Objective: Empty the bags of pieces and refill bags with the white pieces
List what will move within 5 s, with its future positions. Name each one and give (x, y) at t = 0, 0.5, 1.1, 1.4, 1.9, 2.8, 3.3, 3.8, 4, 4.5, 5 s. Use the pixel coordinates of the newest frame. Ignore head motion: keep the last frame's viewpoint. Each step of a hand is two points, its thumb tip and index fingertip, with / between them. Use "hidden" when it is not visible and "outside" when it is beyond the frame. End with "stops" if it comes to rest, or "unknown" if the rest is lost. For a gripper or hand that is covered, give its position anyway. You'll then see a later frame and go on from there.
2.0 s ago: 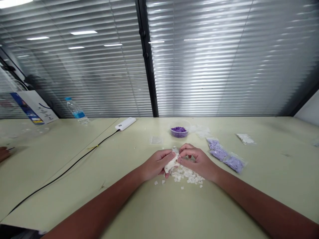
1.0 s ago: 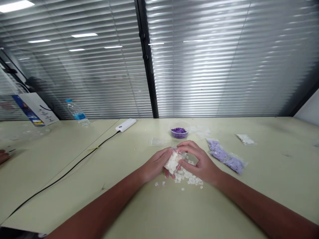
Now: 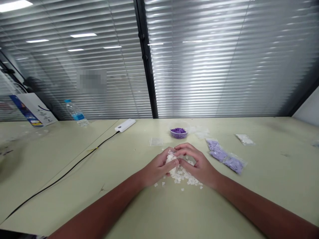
small clear bag full of white pieces: (172, 162) (173, 160) (174, 160) (175, 158) (173, 161) (173, 160) (175, 160) (174, 170) (175, 173) (176, 162) (177, 160)
left hand: (179, 158)/(181, 156) (178, 155)/(180, 159) (175, 151)/(178, 155) (174, 149)/(171, 160) (174, 151)/(176, 159) (174, 150)/(176, 155) (176, 151)/(176, 156) (178, 159)/(174, 164) (179, 160)/(176, 166) (175, 151)/(174, 156) (175, 152)/(172, 158)
right hand: (180, 161)/(175, 158) (181, 162)/(180, 160) (181, 156)/(180, 158) (182, 155)/(182, 157) (180, 163)/(176, 156) (181, 159)/(179, 157) (182, 156)/(182, 158) (180, 162)/(181, 166) (179, 163)/(181, 168) (182, 153)/(183, 161) (182, 151)/(183, 156)

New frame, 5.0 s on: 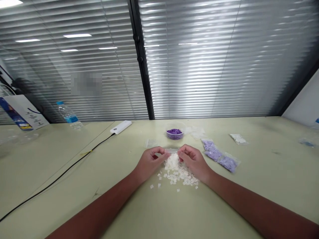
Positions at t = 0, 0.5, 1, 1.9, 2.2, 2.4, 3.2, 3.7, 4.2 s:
small clear bag full of white pieces: (172, 161) (183, 143) (246, 144) (250, 147) stops
pile of loose white pieces: (178, 174) (178, 174) (178, 174) (178, 174) (181, 176) (181, 177) (173, 163) (172, 169) hidden
left hand: (171, 153)/(167, 159) (169, 150)/(169, 149) (153, 144)/(151, 139) (145, 139)/(137, 146) (154, 142)/(156, 143) (154, 145)/(153, 142) (151, 143)/(150, 143) stops
right hand: (178, 152)/(179, 157) (194, 137)/(192, 141) (248, 138)/(252, 139) (175, 153)/(174, 141) (166, 163)/(166, 145) (160, 164)/(161, 145) (163, 186)/(158, 187) (162, 197)/(161, 177) (173, 164)/(172, 166)

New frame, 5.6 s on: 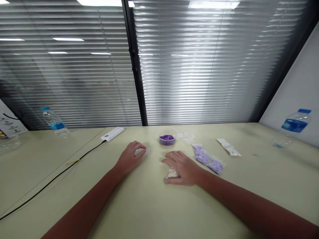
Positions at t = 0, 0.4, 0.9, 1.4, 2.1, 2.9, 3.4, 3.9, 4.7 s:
small clear zip bag: (141, 151) (141, 151) (141, 151) (146, 148) (145, 152) (150, 153) (155, 160) (160, 168) (162, 165)
left hand: (146, 149)/(146, 151) (146, 146)/(147, 148) (143, 148)/(133, 151) (144, 147)/(139, 150) (152, 150)/(149, 145) (152, 159)/(155, 148) unknown
right hand: (166, 187)/(162, 164) (188, 140)/(180, 148) (171, 164)/(170, 153) (166, 170)/(171, 171) (164, 171)/(170, 172) (173, 153)/(180, 161) (174, 152)/(182, 160) (163, 140)/(169, 148) (157, 136)/(162, 148)

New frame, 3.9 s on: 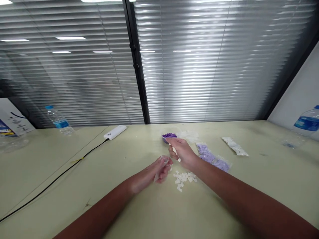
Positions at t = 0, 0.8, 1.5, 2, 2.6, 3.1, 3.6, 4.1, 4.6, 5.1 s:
small clear zip bag: (162, 168) (165, 165) (166, 164) (165, 164) (164, 163) (163, 162) (160, 161) (161, 162) (165, 165) (172, 160)
left hand: (161, 155)/(171, 166) (170, 163)/(174, 159) (171, 164)/(174, 158) (171, 164)/(171, 157) (170, 166)/(167, 159) (170, 164)/(167, 158) (166, 159)/(165, 159) (169, 164)/(167, 158) (173, 173)/(170, 160) (174, 186)/(169, 153)
right hand: (166, 139)/(172, 147) (159, 134)/(164, 147) (161, 138)/(165, 147) (163, 138)/(166, 146) (156, 143)/(163, 143) (161, 137)/(166, 150) (162, 151)/(161, 158) (172, 164)/(163, 162) (174, 165)/(167, 164) (183, 157)/(179, 158)

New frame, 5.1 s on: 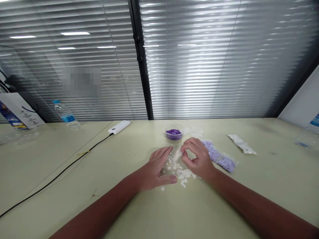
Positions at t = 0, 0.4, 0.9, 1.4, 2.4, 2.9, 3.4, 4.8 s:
small clear zip bag: (176, 155) (176, 153) (173, 157) (147, 142) (142, 142) (143, 142) (144, 142) (147, 144)
pile of loose white pieces: (181, 173) (181, 173) (181, 173) (173, 171) (176, 177) (173, 184) hidden hidden
left hand: (177, 182)/(173, 148) (178, 181)/(174, 148) (179, 178)/(176, 149) (156, 140)/(155, 148) (151, 139)/(152, 143) (151, 140)/(152, 143) (153, 140)/(153, 142) (156, 142)/(156, 144)
right hand: (187, 153)/(184, 153) (186, 153)/(184, 152) (181, 157)/(179, 158) (172, 159)/(169, 147) (155, 142)/(155, 160) (148, 158)/(152, 179) (147, 181)/(164, 202) (164, 165)/(167, 167)

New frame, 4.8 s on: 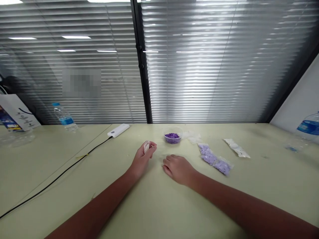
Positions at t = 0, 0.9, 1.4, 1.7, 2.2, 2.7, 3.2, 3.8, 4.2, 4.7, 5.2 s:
small clear zip bag: (147, 147) (157, 152) (155, 151) (155, 150) (163, 157) (166, 158) (167, 160) (166, 160) (166, 161) (159, 151) (155, 149)
left hand: (156, 146)/(156, 148) (161, 151)/(162, 149) (161, 154)/(160, 146) (160, 152)/(161, 145) (169, 160)/(169, 149) (172, 161)/(170, 164) (172, 162)/(173, 160) (171, 162)/(170, 160) (172, 164)/(170, 156) (159, 146)/(161, 143) (156, 143)/(156, 139)
right hand: (163, 168)/(167, 170) (167, 177)/(178, 167) (170, 164)/(178, 167) (171, 164)/(178, 167) (174, 161)/(184, 166) (166, 143)/(175, 154) (168, 149)/(175, 157) (166, 151)/(172, 157) (167, 148)/(167, 153) (167, 154)/(165, 153) (161, 173)/(156, 164)

